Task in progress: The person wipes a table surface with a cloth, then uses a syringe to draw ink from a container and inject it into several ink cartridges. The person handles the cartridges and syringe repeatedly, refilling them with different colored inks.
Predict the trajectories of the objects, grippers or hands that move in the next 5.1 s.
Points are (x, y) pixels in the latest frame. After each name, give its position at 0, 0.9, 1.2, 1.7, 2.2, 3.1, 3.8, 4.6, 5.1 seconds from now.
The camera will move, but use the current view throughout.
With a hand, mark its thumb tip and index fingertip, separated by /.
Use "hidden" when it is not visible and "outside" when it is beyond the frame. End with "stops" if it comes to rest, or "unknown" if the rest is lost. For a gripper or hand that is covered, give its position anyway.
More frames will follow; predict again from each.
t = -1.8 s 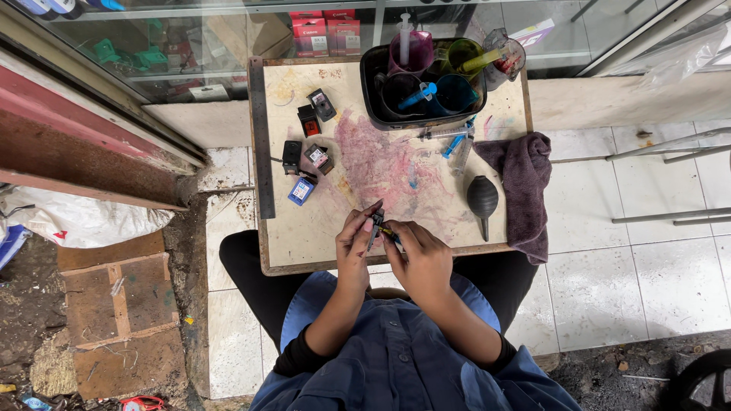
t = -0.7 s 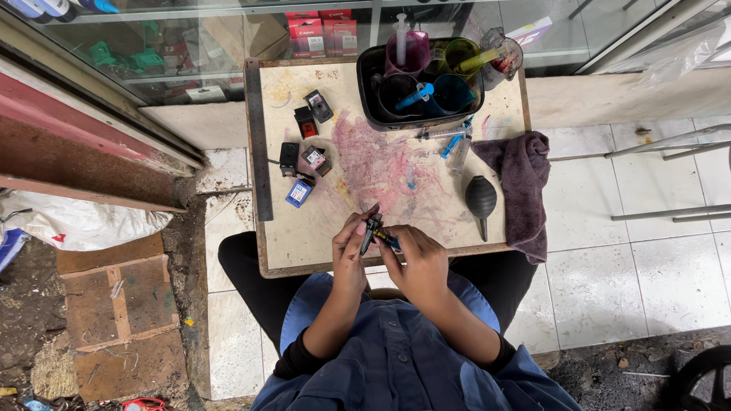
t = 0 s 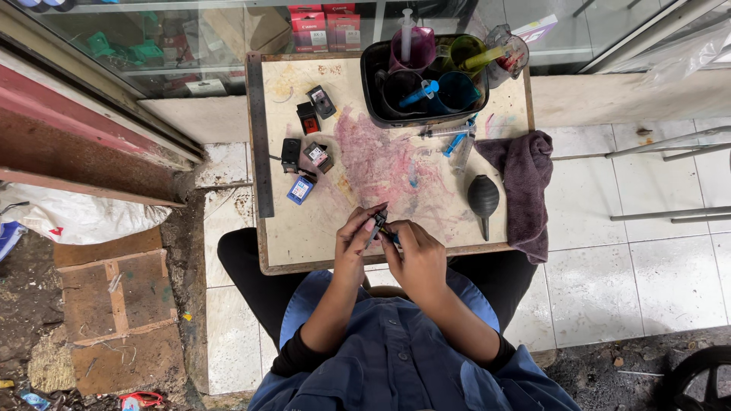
blue syringe with yellow tip: (393, 239) (384, 221) (384, 229) (395, 231) stops
black cartridge clip holder: (378, 221) (341, 180) (354, 186) (369, 187) (376, 190) (381, 191) (382, 195) (381, 194) (381, 186)
left hand: (377, 222)/(383, 207) (308, 186)/(332, 140) (322, 184)/(338, 149) (334, 179)/(347, 148) (343, 178)/(348, 146) (357, 179)/(356, 148) (359, 184)/(361, 149) (356, 180)/(362, 148) (357, 174)/(359, 143)
right hand: (383, 235)/(390, 232) (397, 253)/(411, 230) (402, 255)/(418, 239) (401, 255)/(419, 240) (406, 259)/(416, 251) stops

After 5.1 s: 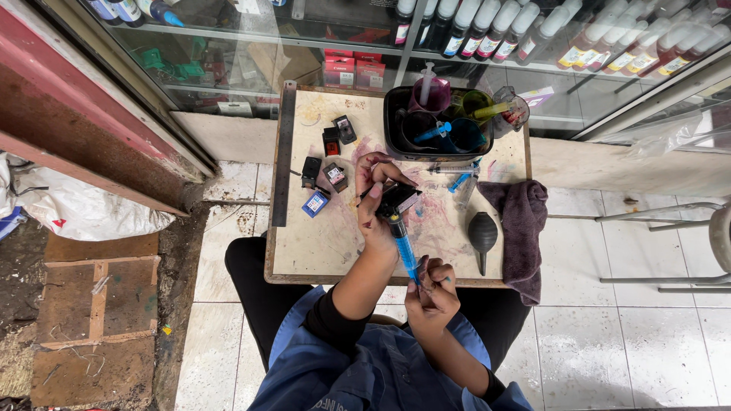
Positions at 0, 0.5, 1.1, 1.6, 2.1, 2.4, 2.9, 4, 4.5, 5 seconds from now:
blue syringe with yellow tip: (405, 250) (403, 248) (402, 249) (399, 248) (392, 240) (372, 241) (387, 248) (388, 283) (439, 231) (509, 186)
black cartridge clip holder: (396, 201) (394, 198) (394, 197) (392, 195) (381, 188) (353, 203) (375, 223) (346, 210) (343, 229) (349, 238)
left hand: (377, 186)/(381, 162) (376, 185)/(380, 162) (375, 184)/(379, 161) (373, 183)/(378, 162) (359, 177)/(366, 162) (339, 193)/(345, 187) (373, 209)/(373, 205) (328, 202)/(356, 199) (333, 219)/(345, 210) (341, 230)/(346, 219)
right hand: (411, 281)/(415, 273) (410, 282)/(412, 277) (410, 281)/(411, 287) (406, 282)/(409, 291) (401, 278)/(402, 271) (401, 247)/(402, 234) (373, 239)/(381, 225) (375, 248)/(375, 248) (445, 222)/(449, 205) (528, 187)/(513, 171)

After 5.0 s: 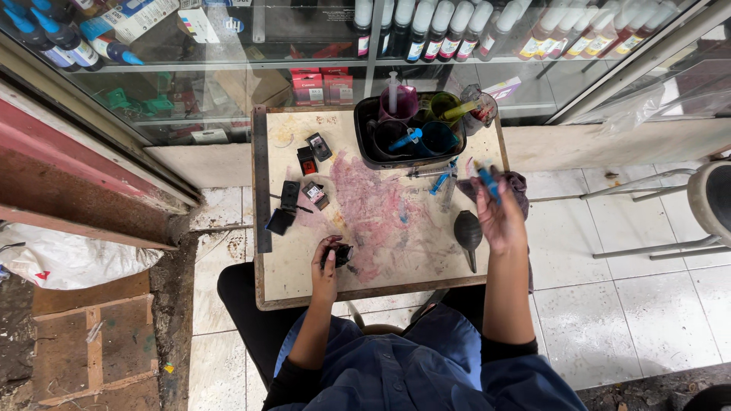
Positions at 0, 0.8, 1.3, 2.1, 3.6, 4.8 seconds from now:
blue syringe with yellow tip: (489, 184) (506, 103) (506, 101) (504, 99) (517, 195) (524, 232)
dark purple cloth: (515, 194) (515, 194) (515, 194) (515, 194) (515, 194) (509, 214)
right hand: (507, 183)/(491, 168) (534, 75)/(519, 92) (539, 75)/(518, 92) (529, 74)/(518, 87) (545, 175)/(527, 185) (558, 231)/(531, 231)

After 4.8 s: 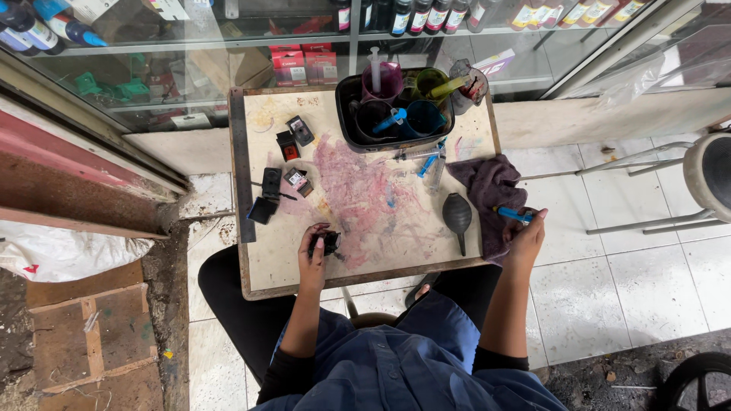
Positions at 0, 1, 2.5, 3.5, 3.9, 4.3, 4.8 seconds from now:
blue syringe with yellow tip: (514, 215) (521, 210) (502, 237) (516, 233) (503, 219) (496, 210) (494, 196)
dark purple cloth: (495, 200) (496, 203) (496, 217) stops
right hand: (548, 213)/(521, 214) (553, 207)/(529, 210) (500, 247)/(506, 237) (521, 251)/(526, 242) (511, 236)/(516, 229) (505, 228)/(508, 222) (500, 215)/(508, 208)

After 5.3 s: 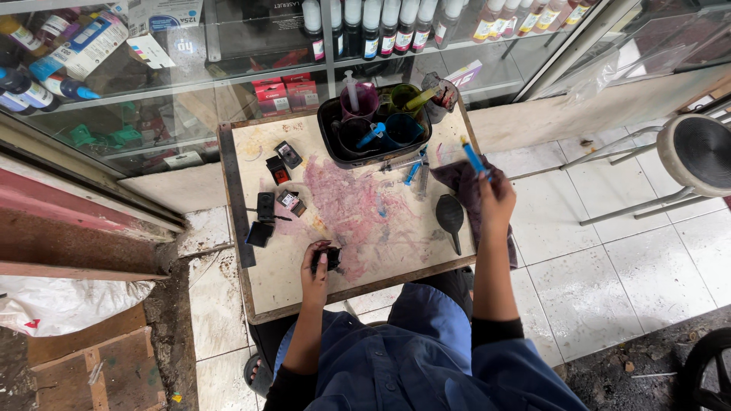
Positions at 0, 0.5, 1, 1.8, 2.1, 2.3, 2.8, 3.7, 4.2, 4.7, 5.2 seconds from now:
blue syringe with yellow tip: (474, 160) (456, 108) (460, 112) (435, 158) (429, 160) stops
black cartridge clip holder: (328, 258) (332, 259) (333, 259) (333, 261) (332, 260) (330, 257) (349, 254) (314, 189) (305, 185) stops
ink cartridge with blue label: (259, 234) (259, 234) (259, 234) (259, 234) (259, 234) (259, 234) (259, 234) (256, 233) (260, 233) (264, 242) (301, 255)
left hand: (323, 253)/(326, 244) (330, 252)/(332, 241) (333, 252)/(334, 242) (334, 254)/(333, 244) (333, 253)/(332, 241) (337, 256)/(324, 239) (365, 260)/(341, 239) (287, 253)/(262, 238) (274, 243)/(244, 230) (250, 248)/(268, 244) (287, 251)/(307, 248)
right hand: (480, 172)/(486, 170) (464, 116)/(471, 111) (471, 118)/(475, 115) (433, 170)/(447, 163) (431, 173)/(445, 164) (434, 177)/(446, 167) (353, 277)/(363, 233) (314, 206)/(322, 178) (336, 211)/(338, 197) (407, 249)/(399, 243) (413, 256)/(406, 251)

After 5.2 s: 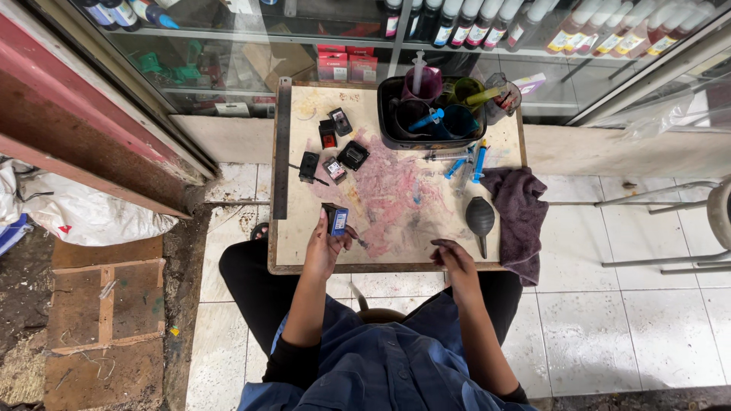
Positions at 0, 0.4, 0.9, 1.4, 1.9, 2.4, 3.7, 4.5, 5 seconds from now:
ink cartridge with blue label: (337, 220) (378, 237) (421, 231) (377, 207) (340, 177) stops
black ink cartridge: (308, 166) (308, 166) (308, 166) (323, 180) (330, 194) (374, 206) (363, 225) (369, 229) (369, 230)
left hand: (324, 214)/(343, 216) (366, 220)/(378, 235) (316, 189)/(294, 171) (304, 185)/(313, 183) (316, 203)/(325, 194) (359, 211)/(367, 203) (367, 233)/(360, 220) (371, 239)/(367, 227) (371, 239)/(368, 224)
right hand: (442, 249)/(435, 243) (366, 257)/(382, 216) (428, 220)/(416, 224) (364, 221)/(379, 193) (375, 197)/(380, 179) (373, 234)/(392, 185) (445, 128)/(454, 108) (422, 114)/(440, 112) (424, 107)/(439, 113)

